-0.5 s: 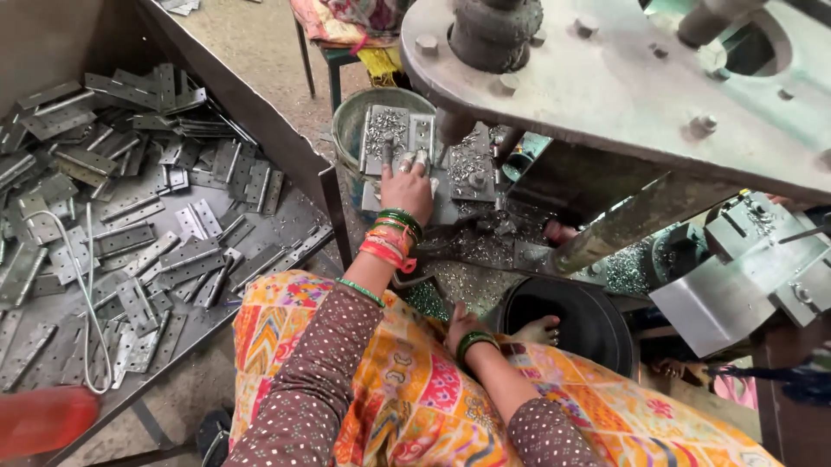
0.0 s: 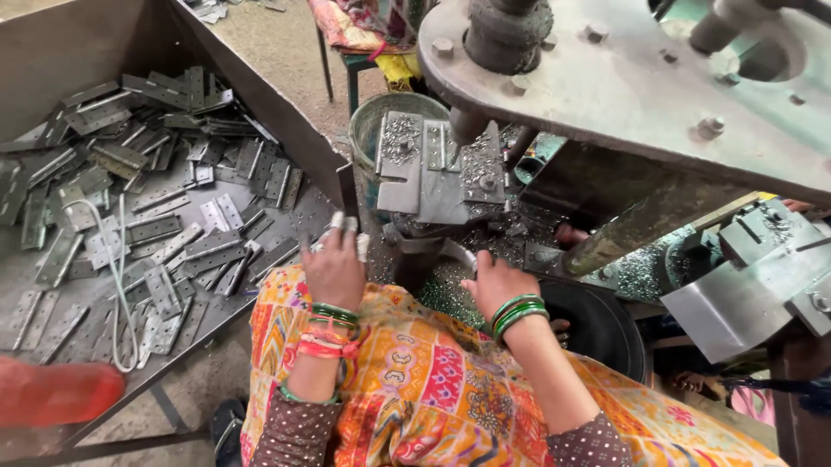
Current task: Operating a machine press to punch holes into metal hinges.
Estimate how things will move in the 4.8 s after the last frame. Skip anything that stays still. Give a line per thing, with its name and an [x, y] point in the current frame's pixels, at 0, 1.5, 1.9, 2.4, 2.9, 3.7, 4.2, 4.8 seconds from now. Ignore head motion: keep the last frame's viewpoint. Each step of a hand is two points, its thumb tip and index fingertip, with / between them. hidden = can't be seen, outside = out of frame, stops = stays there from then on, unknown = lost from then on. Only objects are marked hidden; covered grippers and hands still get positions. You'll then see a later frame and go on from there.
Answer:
metal lever handle of the press jig: [452, 250] [447, 238] [453, 231] [455, 212] stops
left hand: [366, 241]/[359, 217] [171, 353]/[179, 342] [166, 344]/[172, 334] [172, 331]/[173, 324] [184, 343]/[191, 335] [183, 337]/[183, 332] [194, 327]/[187, 324] [185, 340]/[193, 338]
right hand: [464, 284]/[487, 264] [499, 282]/[502, 266] [492, 293]/[501, 255] [473, 309]/[460, 296] [463, 336]/[423, 324] [398, 358]/[371, 353] [679, 230]/[659, 236] [774, 269]/[755, 292]

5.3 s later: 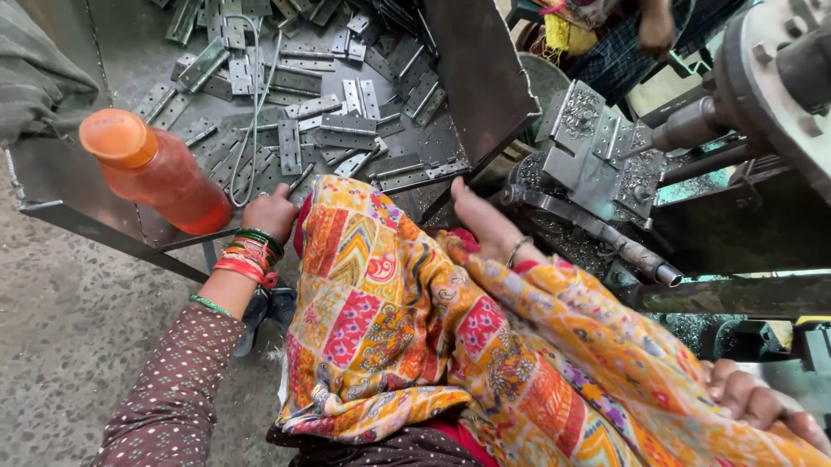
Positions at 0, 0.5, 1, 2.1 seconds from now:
left hand: [285, 215]/[289, 216] [292, 212]/[289, 218] [301, 210]/[295, 210] [258, 223]/[240, 204]
right hand: [802, 408]/[752, 429] [749, 346]/[709, 365] [686, 321]/[654, 333] [608, 345]/[583, 334]

